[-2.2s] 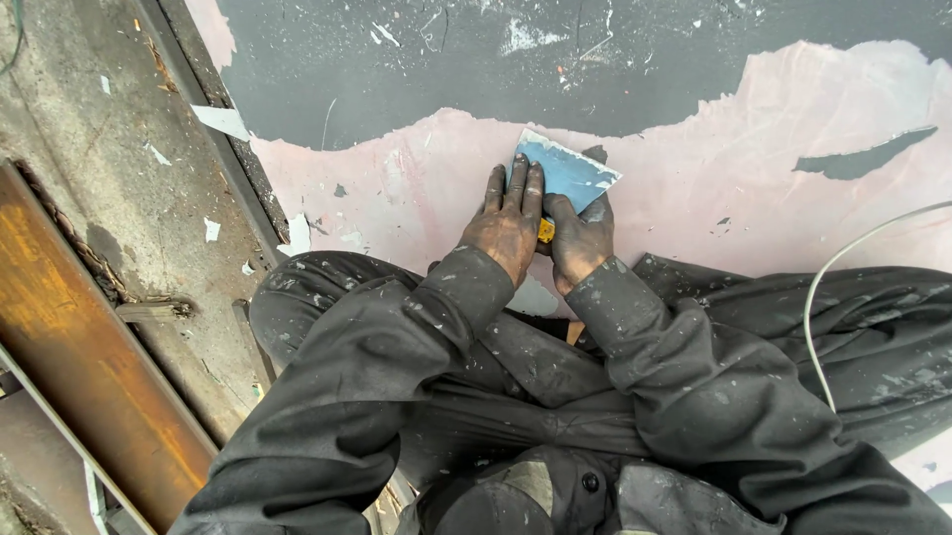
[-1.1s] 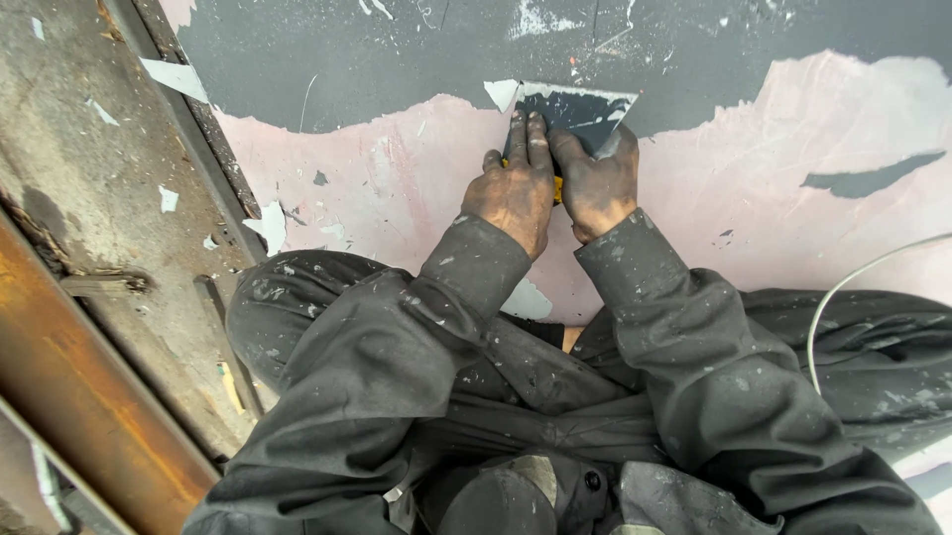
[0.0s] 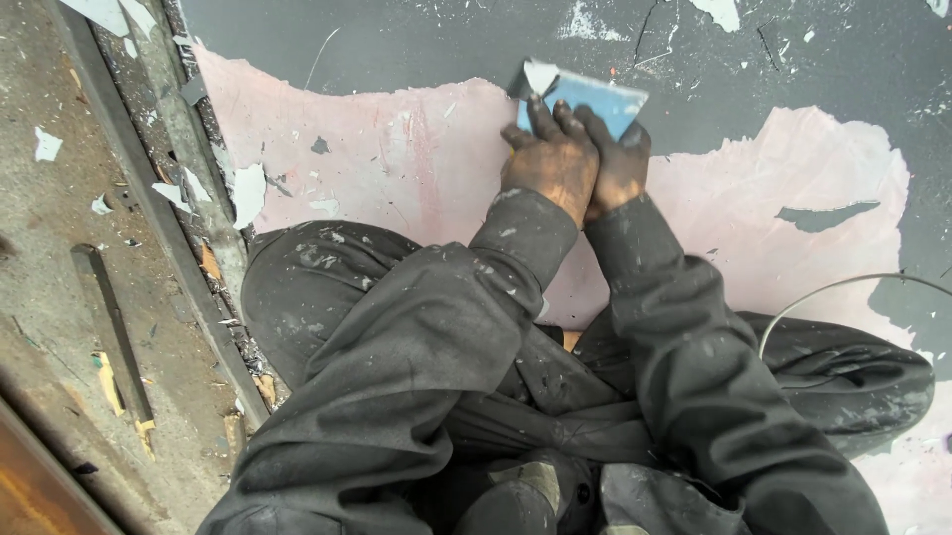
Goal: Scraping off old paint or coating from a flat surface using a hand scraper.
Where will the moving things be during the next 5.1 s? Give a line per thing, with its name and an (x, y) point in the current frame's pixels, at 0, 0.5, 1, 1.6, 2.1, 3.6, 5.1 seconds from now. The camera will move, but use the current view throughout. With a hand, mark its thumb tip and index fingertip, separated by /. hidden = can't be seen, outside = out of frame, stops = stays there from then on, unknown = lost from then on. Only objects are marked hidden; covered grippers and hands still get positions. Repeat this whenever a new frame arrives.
hand scraper with yellow handle: (577, 126) (668, 155) (624, 219) (605, 211) (592, 228) (589, 194) (585, 143)
left hand: (567, 204)/(571, 113) (628, 179)/(625, 165) (630, 176)/(608, 108) (620, 130)/(594, 131) (617, 153)/(602, 133) (545, 241)/(573, 152) (552, 198)/(552, 102)
right hand: (603, 109)/(576, 99) (663, 139)/(681, 127) (635, 226)/(631, 204) (605, 219)/(579, 209) (608, 233)/(584, 219) (601, 195)/(566, 200) (591, 135)/(587, 145)

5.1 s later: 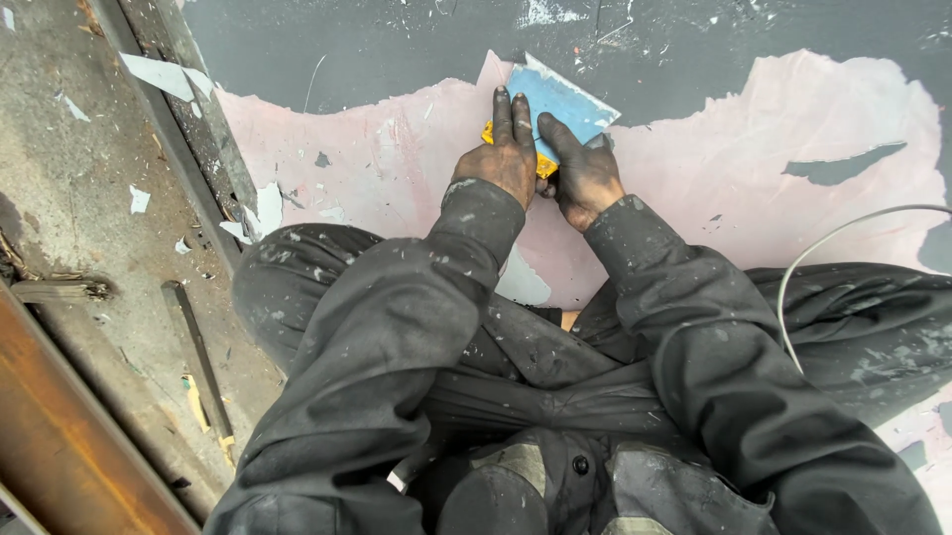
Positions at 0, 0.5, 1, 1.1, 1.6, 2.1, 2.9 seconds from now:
hand scraper with yellow handle: (547, 128) (535, 111) (554, 120) (555, 136) (548, 56) (640, 122) (683, 215)
left hand: (529, 185)/(512, 97) (527, 156)/(500, 90) (565, 183)/(530, 112) (561, 204)/(533, 135) (532, 114)/(514, 25) (638, 191)/(642, 102) (664, 259)/(667, 231)
right hand: (545, 119)/(551, 130) (532, 103)/(545, 98) (557, 108)/(564, 119) (560, 128)/(580, 142) (560, 51)/(566, 88) (660, 124)/(649, 136) (673, 239)/(671, 220)

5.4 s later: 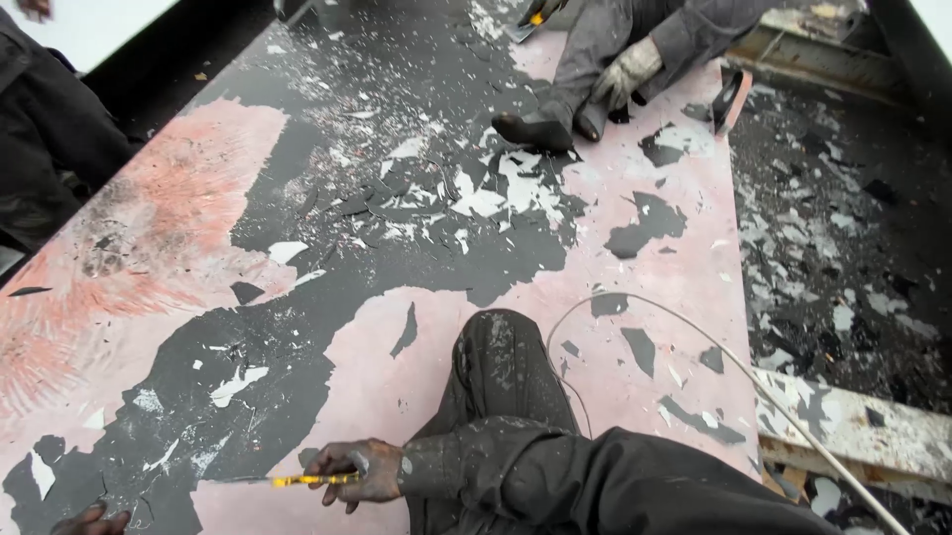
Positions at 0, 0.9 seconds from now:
hand scraper with yellow handle: (275, 481) outside
left hand: (114, 502)/(114, 504) outside/(280, 528)
right hand: (334, 492)/(310, 470) outside

